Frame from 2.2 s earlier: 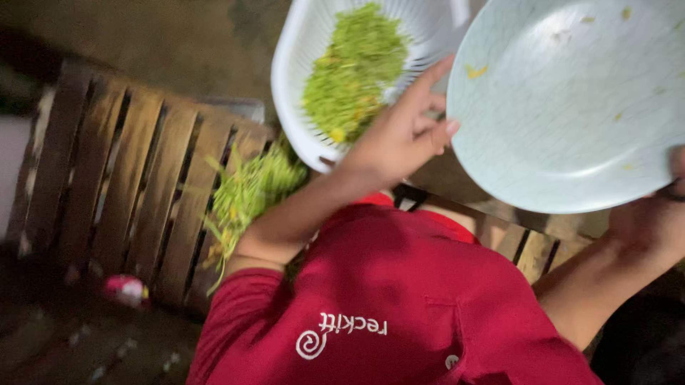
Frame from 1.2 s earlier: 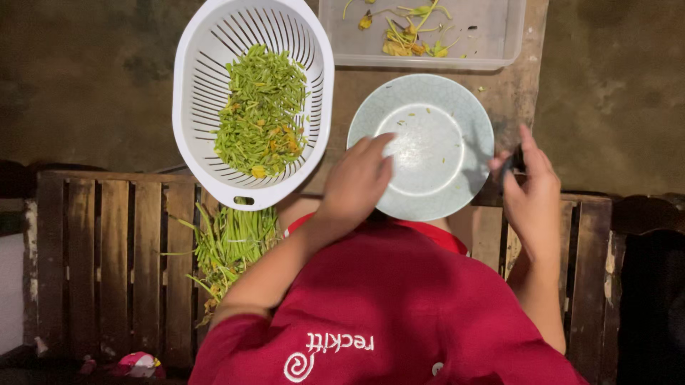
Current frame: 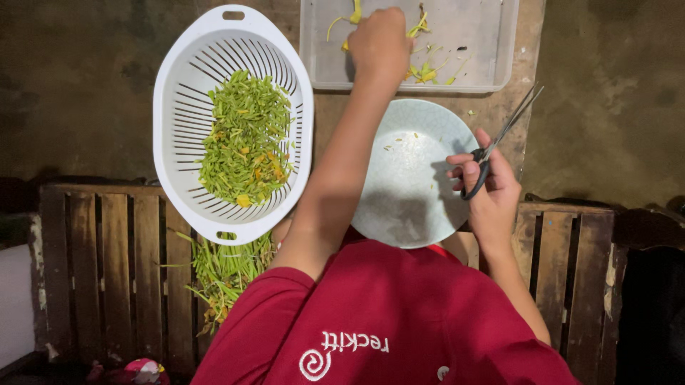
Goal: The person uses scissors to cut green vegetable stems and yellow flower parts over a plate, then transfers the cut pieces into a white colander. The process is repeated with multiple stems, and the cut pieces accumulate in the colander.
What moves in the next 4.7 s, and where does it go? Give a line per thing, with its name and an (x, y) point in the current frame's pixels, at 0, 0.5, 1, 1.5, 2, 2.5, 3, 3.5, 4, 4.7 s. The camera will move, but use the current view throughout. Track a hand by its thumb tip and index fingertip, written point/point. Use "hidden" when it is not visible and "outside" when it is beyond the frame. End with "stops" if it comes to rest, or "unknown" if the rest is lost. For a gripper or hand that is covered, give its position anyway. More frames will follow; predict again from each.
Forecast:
black-handled scissors: (487, 153) (483, 167) (456, 207) (429, 232) (439, 227) (423, 190) (436, 190) (434, 193) (422, 225) (420, 223)
green stem with wilted leaves: (418, 24) (423, 59) (429, 111) (414, 192) (392, 186) (372, 184) (402, 191) (412, 196) (412, 181) (412, 186)
left hand: (410, 40)/(396, 31) (409, 1)/(391, 17) (419, 116)/(427, 97) (408, 196)/(412, 187) (395, 185)/(398, 175) (379, 180)/(376, 168) (397, 188)/(395, 175) (410, 190)/(411, 182) (404, 182)/(408, 173) (409, 187)/(408, 181)
right hand: (468, 161)/(479, 132) (464, 174)/(474, 145) (444, 230)/(446, 188) (434, 253)/(412, 217) (446, 245)/(423, 215) (415, 203)/(418, 183) (417, 198)/(428, 183) (429, 194)/(431, 180) (416, 248)/(406, 211) (412, 243)/(406, 207)

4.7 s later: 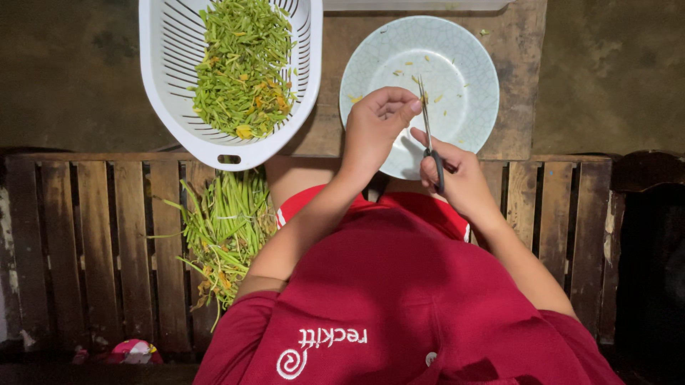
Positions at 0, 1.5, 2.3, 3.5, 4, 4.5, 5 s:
black-handled scissors: (429, 144) (458, 95) (432, 140) (475, 85) (432, 127) (429, 132) (457, 100)
left hand: (417, 106)/(415, 103) (412, 106)/(417, 103) (410, 102)/(411, 96) (414, 114)/(416, 108) (411, 96)/(412, 88) (413, 98)/(412, 92) (415, 111)/(414, 110)
right hand: (423, 160)/(413, 134) (419, 111)/(438, 85) (426, 155)/(413, 131) (431, 104)/(450, 78) (423, 139)/(415, 112) (418, 148)/(411, 122) (421, 121)/(440, 77)

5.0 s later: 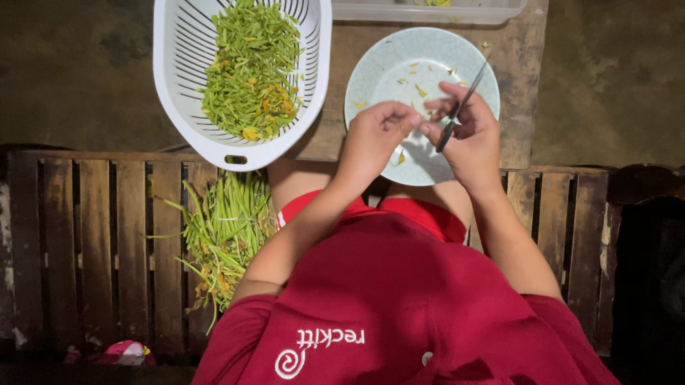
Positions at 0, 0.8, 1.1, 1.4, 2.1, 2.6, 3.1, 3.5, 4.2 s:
black-handled scissors: (457, 110) (430, 139) (435, 137) (427, 145) (453, 114) (451, 126) (430, 140) (436, 140) (431, 146)
green stem with wilted leaves: (421, 120) (414, 101) (413, 105) (410, 114) (409, 132) (415, 107) (423, 99) stops
left hand: (416, 120)/(415, 119) (412, 104)/(412, 101) (412, 109)/(403, 105) (409, 108)/(404, 105) (419, 121)/(421, 124) (412, 109)/(414, 104) (421, 110)/(421, 107) (416, 109)/(413, 103) (417, 108)/(413, 103)
right hand: (422, 130)/(442, 88) (425, 158)/(418, 118) (424, 159)/(423, 125) (419, 164)/(410, 133) (419, 131)/(433, 96) (450, 138)/(429, 114) (430, 154)/(410, 128) (425, 153)/(420, 127) (421, 164)/(414, 139)

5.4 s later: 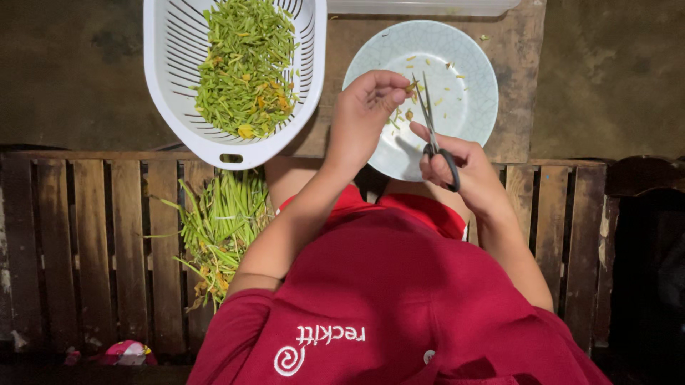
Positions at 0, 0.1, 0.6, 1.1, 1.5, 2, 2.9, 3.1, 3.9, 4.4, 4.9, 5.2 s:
black-handled scissors: (433, 139) (432, 139) (443, 131) (461, 101) (439, 127) (431, 132) (439, 136) (428, 140) (424, 144) (449, 103) (473, 96) (470, 107)
green stem with wilted leaves: (411, 89) (413, 90) (413, 91) (422, 116) (401, 83) (411, 96) (409, 97) (410, 97) (413, 106) (414, 118) (411, 110) (405, 109)
left hand: (403, 94)/(405, 83) (404, 95)/(406, 84) (409, 95)/(408, 75) (415, 125)/(410, 122) (399, 89)/(400, 86) (406, 97)/(399, 91) (402, 101)/(401, 93) (406, 103)/(403, 95) (412, 109)/(407, 101) (415, 124)/(407, 114) (408, 115)/(404, 111) (401, 108)/(399, 101)
right hand: (436, 162)/(417, 130) (429, 164)/(417, 129) (425, 152)/(426, 115) (422, 119)/(440, 89) (448, 137)/(419, 115) (419, 149)/(412, 121) (450, 151)/(420, 125) (427, 157)/(410, 131) (420, 160)/(408, 132) (419, 120)/(430, 94) (450, 110)/(456, 88) (443, 119)/(455, 92)

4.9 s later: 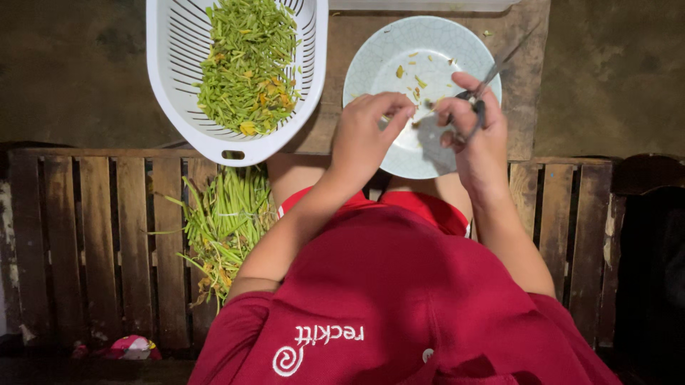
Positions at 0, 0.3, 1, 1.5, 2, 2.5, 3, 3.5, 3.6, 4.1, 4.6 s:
black-handled scissors: (477, 92) (474, 103) (437, 119) (447, 99) (465, 113) (435, 132) (445, 135) (464, 126) (463, 128) (464, 125) (438, 136)
green stem with wilted leaves: (414, 107) (409, 106) (409, 115) (427, 120) (411, 89) (412, 88) (407, 105) (412, 106) (413, 106) (403, 105) (416, 84)
left hand: (412, 112)/(407, 107) (404, 104)/(403, 97) (401, 120)/(408, 104) (423, 123)/(422, 117) (400, 90)/(399, 88) (404, 90)/(403, 86) (399, 110)/(401, 98) (410, 107)/(408, 101) (410, 103)/(406, 95) (401, 113)/(399, 104) (411, 94)/(410, 85)
right hand: (454, 106)/(460, 84) (447, 115)/(459, 88) (439, 144)/(441, 105) (430, 121)/(445, 83) (470, 118)/(447, 100) (431, 149)/(413, 127) (435, 150)/(428, 131) (461, 138)/(443, 121) (455, 144)/(443, 123) (456, 137)/(443, 118) (433, 155)/(422, 127)

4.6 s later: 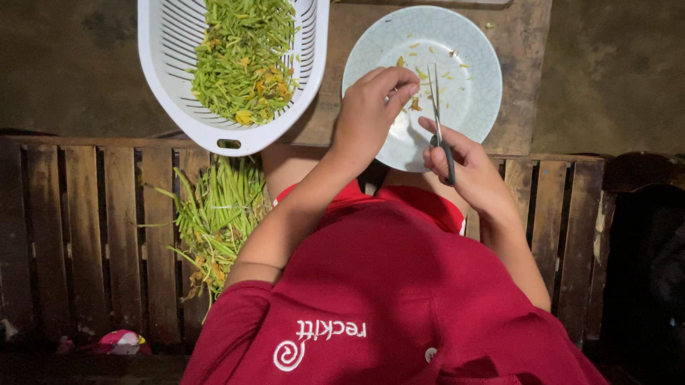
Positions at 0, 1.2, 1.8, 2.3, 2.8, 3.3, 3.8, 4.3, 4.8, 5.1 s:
black-handled scissors: (439, 133) (437, 139) (446, 135) (455, 104) (440, 94) (476, 99) (480, 98) (468, 90) (474, 87) (470, 91)
yellow flower sprig: hidden hidden hidden hidden outside outside (436, 102) (429, 105) (422, 108) (423, 105)
left hand: (413, 90)/(412, 80) (410, 90)/(405, 59) (390, 103)/(416, 82) outside outside outside (422, 111)/(429, 93) (412, 125)/(422, 107) (401, 102)/(418, 96) (415, 113)/(419, 98)
right hand: (434, 151)/(422, 123) (436, 158)/(414, 131) (468, 141)/(420, 144) (447, 125)/(428, 110) (431, 117)/(416, 103) (467, 113)/(450, 100) (462, 101)/(471, 77) (434, 106)/(445, 80) (436, 107)/(451, 77) (430, 109)/(448, 78)

